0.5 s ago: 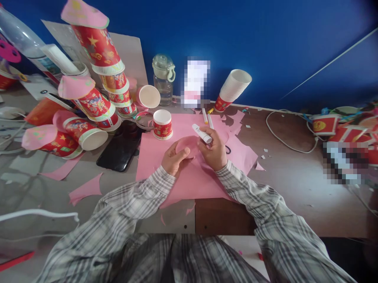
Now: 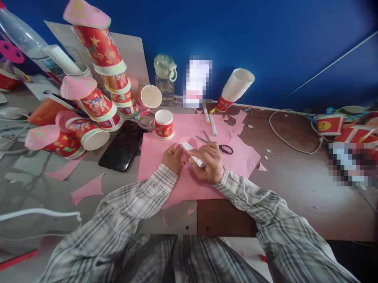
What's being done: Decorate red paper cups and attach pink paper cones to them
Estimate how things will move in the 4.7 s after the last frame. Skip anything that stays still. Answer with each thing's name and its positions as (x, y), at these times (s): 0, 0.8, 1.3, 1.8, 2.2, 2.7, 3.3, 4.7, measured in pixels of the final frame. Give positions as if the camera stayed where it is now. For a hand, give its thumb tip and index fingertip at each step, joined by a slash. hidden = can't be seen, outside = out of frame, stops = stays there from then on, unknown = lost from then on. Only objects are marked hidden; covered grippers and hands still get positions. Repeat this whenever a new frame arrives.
white glue tube: (193, 155) (202, 148) (197, 152) (207, 135) (206, 135) (198, 154) (198, 153) (202, 151)
pink paper cone: (185, 150) (187, 147) (186, 146) (185, 145) (193, 146) (184, 150) stops
left hand: (187, 146)/(184, 150) (187, 145)/(187, 141) (186, 144)/(186, 142) (184, 142)/(184, 141) (195, 151)/(192, 142) (188, 147)/(186, 144) (187, 146)/(186, 145) (185, 144)/(185, 142)
right hand: (191, 157)/(185, 154) (194, 150)/(189, 146) (190, 151)/(187, 146) (200, 144)/(201, 132) (198, 143)/(199, 130) (193, 155)/(189, 148) (191, 153)/(185, 149) (196, 151)/(192, 146)

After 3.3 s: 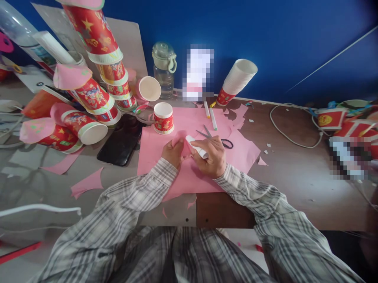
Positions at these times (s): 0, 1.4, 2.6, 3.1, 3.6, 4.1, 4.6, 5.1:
white glue tube: (197, 147) (202, 145) (193, 148) (197, 145) (202, 142) (202, 130) (210, 133) (194, 145)
right hand: (190, 147)/(185, 143) (196, 145)/(192, 140) (191, 149)/(184, 145) (190, 147)/(185, 143) (196, 144)/(192, 139) (195, 139)/(196, 126) (199, 143)/(198, 130) (188, 148)/(184, 144)

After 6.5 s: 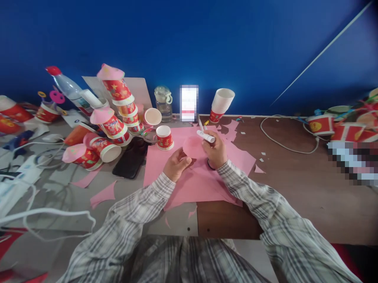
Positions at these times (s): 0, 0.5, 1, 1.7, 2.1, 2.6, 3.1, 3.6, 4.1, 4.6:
white glue tube: (206, 137) (202, 140) (204, 136) (212, 142) (208, 143) (204, 152) (204, 151) (208, 150) (204, 160) (208, 148)
short red paper cup: (164, 138) (164, 137) (155, 127) (194, 166) stops
left hand: (192, 161)/(189, 148) (169, 144)/(153, 130) (166, 132)/(151, 120) (192, 164)/(195, 156) (188, 157)/(196, 151) (196, 166)/(197, 157) (195, 166)/(196, 156) (196, 167)/(196, 157) (199, 168)/(196, 158) (194, 165)/(195, 156)
right hand: (200, 143)/(201, 134) (195, 145)/(196, 137) (196, 142)/(198, 134) (207, 135)/(209, 141) (209, 139)/(202, 140) (195, 152)/(200, 150) (197, 151)/(202, 150) (195, 147)/(201, 151) (190, 161)/(193, 158) (199, 141)/(204, 149)

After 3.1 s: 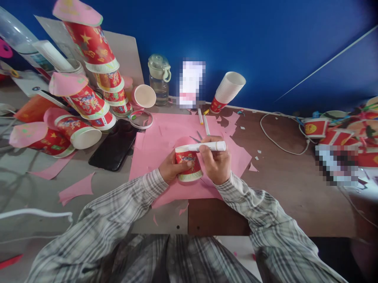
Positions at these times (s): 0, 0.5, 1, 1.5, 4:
white glue tube: (204, 147) (209, 146) (204, 157) (208, 143) (213, 132)
right hand: (196, 146)/(202, 146) (195, 142)/(200, 146) (187, 157)/(190, 153) (200, 135)/(202, 144) (205, 129)/(204, 126)

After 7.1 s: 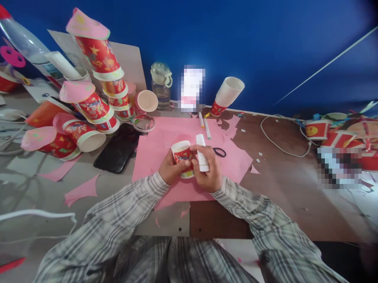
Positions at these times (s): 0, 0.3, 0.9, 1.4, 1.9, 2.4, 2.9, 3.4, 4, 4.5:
white glue tube: (202, 153) (213, 157) (203, 160) (210, 148) (203, 164) (190, 172) (209, 151) (216, 140) (205, 147) (211, 155)
short red paper cup: (184, 159) (186, 160) (186, 160) (188, 164) (185, 161) (184, 154) (186, 160) (188, 162) (184, 150) (181, 153)
left hand: (190, 163)/(187, 149) (192, 163)/(190, 151) (194, 165)/(188, 150) (194, 169)/(192, 149) (194, 165)/(187, 150) (195, 168)/(185, 153) (192, 168)/(185, 149) (191, 171)/(190, 151) (184, 159)/(179, 139) (189, 161)/(181, 145)
right hand: (189, 164)/(187, 148) (197, 165)/(198, 148) (189, 161)/(187, 155) (200, 143)/(199, 145) (190, 165)/(188, 156) (176, 176)/(173, 165) (199, 147)/(198, 147) (213, 135)/(207, 136) (190, 160)/(198, 139) (194, 162)/(200, 147)

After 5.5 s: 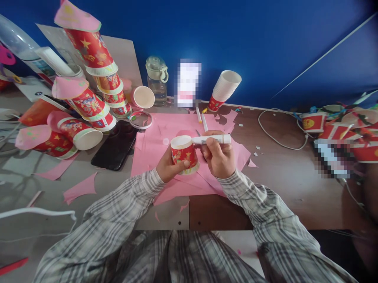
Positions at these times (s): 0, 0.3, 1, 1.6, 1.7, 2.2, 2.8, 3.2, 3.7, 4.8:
white glue tube: (211, 140) (205, 138) (213, 146) (210, 149) (210, 144) (205, 151) (210, 143) (208, 144) (211, 137) (196, 164)
short red paper cup: (184, 154) (190, 163) (194, 162) (197, 163) (199, 165) (196, 165) (197, 164) (198, 166) (193, 159) (182, 146)
left hand: (190, 162)/(188, 144) (194, 172)/(195, 151) (196, 171)/(192, 148) (196, 171)/(195, 151) (197, 171)/(197, 152) (195, 164)/(197, 153) (197, 166)/(199, 153) (196, 165)/(198, 155) (193, 167)/(191, 145) (183, 154)/(175, 136)
right hand: (203, 133)/(201, 136) (193, 132)/(198, 136) (192, 148)/(201, 152) (194, 151)/(199, 156) (194, 146)/(203, 153) (190, 156)/(205, 161) (192, 141)/(208, 149) (188, 144)/(208, 151) (196, 127)/(205, 139) (187, 158)/(179, 155)

